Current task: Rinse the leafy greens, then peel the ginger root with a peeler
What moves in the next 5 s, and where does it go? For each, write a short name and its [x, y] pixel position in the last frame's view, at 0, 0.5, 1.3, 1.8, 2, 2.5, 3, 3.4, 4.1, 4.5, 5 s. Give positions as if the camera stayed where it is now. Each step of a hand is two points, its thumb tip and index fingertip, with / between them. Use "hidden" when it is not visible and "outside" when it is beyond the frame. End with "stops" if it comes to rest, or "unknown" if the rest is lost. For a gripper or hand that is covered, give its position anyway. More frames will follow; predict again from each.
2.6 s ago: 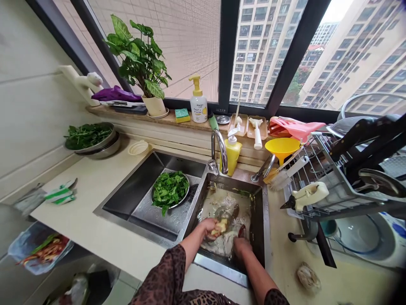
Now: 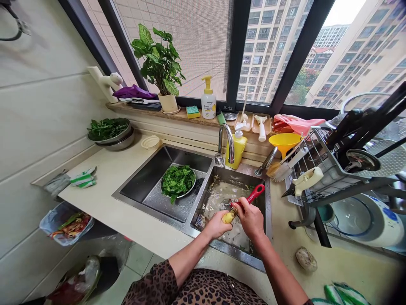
ginger root: [228, 217] [228, 212] [226, 207] [228, 214] [230, 213] [232, 213] [232, 215] [232, 214] [221, 207] [222, 209] [228, 208]
red-handled peeler: [252, 197] [256, 199] [257, 197] [244, 204] [245, 202] [246, 203] [246, 203] [246, 204] [249, 212] [241, 203] [243, 202]
left hand: [231, 227]/[230, 222] [234, 224]/[231, 222] [234, 219]/[230, 216] [232, 225]/[235, 217] [233, 227]/[236, 219] [234, 225]/[236, 219] [227, 221]/[232, 218] [229, 222]/[233, 218] [226, 211]/[223, 215] [227, 215]/[224, 210] [227, 212]/[231, 206]
right hand: [232, 205]/[236, 208] [239, 203]/[240, 205] [248, 202]/[247, 205] [232, 210]/[231, 213] [233, 212]/[231, 215] [235, 213]/[232, 213] [237, 212]/[237, 220] [239, 215]/[238, 219] [236, 214]/[235, 215] [233, 207]/[231, 208] [235, 206]/[233, 206]

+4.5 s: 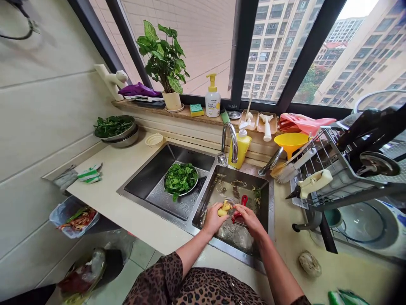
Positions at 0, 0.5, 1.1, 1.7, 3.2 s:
ginger root: [224, 209] [230, 208] [231, 210] [232, 214] [224, 213]
red-handled peeler: [243, 204] [246, 203] [249, 203] [246, 204] [243, 213]
right hand: [235, 207]/[232, 208] [237, 207]/[236, 207] [236, 212]/[235, 210] [237, 214]/[233, 218] [232, 217]/[235, 225]

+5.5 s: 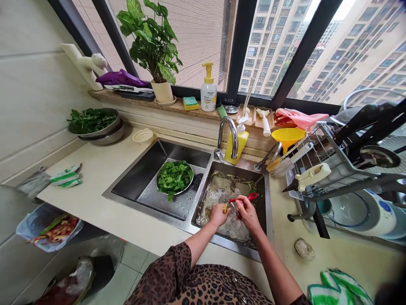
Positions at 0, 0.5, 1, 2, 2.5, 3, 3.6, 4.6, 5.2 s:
ginger root: [225, 208] [225, 207] [225, 207] [228, 223] [228, 208] [228, 219] [229, 219] [222, 200] [231, 206]
red-handled peeler: [246, 198] [242, 197] [241, 216] [243, 196] [261, 193] [258, 190] [248, 193] [251, 206] [265, 195]
right hand: [237, 202]/[236, 200] [230, 205]/[230, 205] [235, 219]/[236, 220] [236, 201]/[237, 204] [248, 197]/[248, 199] [241, 201]/[240, 202] [238, 210]/[236, 209] [240, 203]/[239, 206] [245, 194]/[245, 195]

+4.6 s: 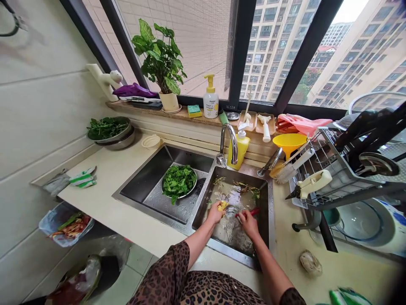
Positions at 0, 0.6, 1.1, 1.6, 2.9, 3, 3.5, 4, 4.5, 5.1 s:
ginger root: [223, 206] [231, 212] [232, 213] [232, 214] [225, 206] [224, 210] [241, 216] [245, 221] stops
red-handled peeler: [253, 213] [265, 201] hidden hidden hidden [242, 212] [252, 206] [258, 207] [258, 207] [256, 210]
left hand: [231, 212]/[227, 206] [239, 214]/[234, 210] unknown
right hand: [241, 209]/[240, 212] [246, 200]/[246, 201] unknown

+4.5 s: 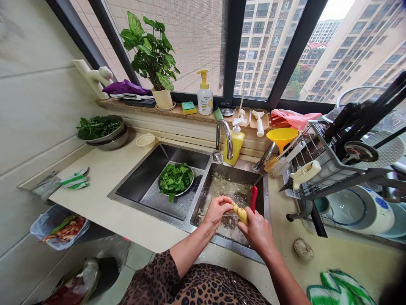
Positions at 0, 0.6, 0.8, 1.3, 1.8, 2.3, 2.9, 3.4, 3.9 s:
ginger root: [240, 213] [240, 215] [241, 216] [239, 219] [239, 209] [236, 214] [235, 214] [236, 212] [230, 222]
red-handled peeler: [254, 200] [252, 202] [251, 202] [244, 207] [256, 197] [244, 201] [246, 201] [244, 205] [239, 212]
left hand: [233, 206]/[233, 204] [232, 206]/[233, 206] [234, 208]/[234, 207] [233, 210]/[232, 210] [232, 200]/[232, 201] [232, 207]/[233, 202] [230, 211]/[234, 204] [223, 216]/[226, 209] [228, 208]/[224, 207]
right hand: [243, 221]/[245, 219] [243, 225]/[245, 224] [243, 225]/[245, 225] [239, 229]/[237, 226] [245, 218]/[242, 211] [232, 225]/[235, 224] [236, 224]/[237, 222] [234, 222]/[236, 222] [227, 222]/[234, 225]

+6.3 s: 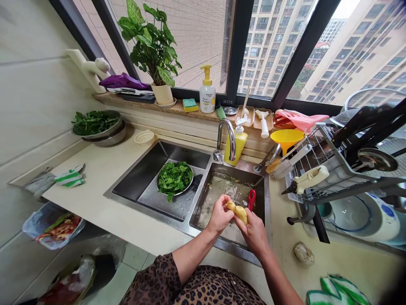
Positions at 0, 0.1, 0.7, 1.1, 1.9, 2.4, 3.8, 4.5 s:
ginger root: [237, 211] [237, 211] [237, 212] [238, 210] [228, 206] [229, 205] [234, 213] [232, 211]
red-handled peeler: [251, 202] [250, 202] [254, 202] [257, 204] [265, 202] [247, 207] [248, 199] [247, 199]
left hand: [234, 213]/[231, 204] [233, 213]/[231, 204] [235, 214]/[235, 204] [237, 218]/[233, 200] [228, 208]/[226, 200] [227, 212]/[232, 204] [233, 220]/[240, 211] [234, 214]/[233, 208]
right hand: [235, 217]/[240, 220] [235, 216]/[240, 220] [239, 217]/[242, 212] [241, 216]/[245, 210] [254, 207]/[256, 199] [239, 209]/[236, 206] [239, 208]/[240, 216] [239, 209]/[232, 208]

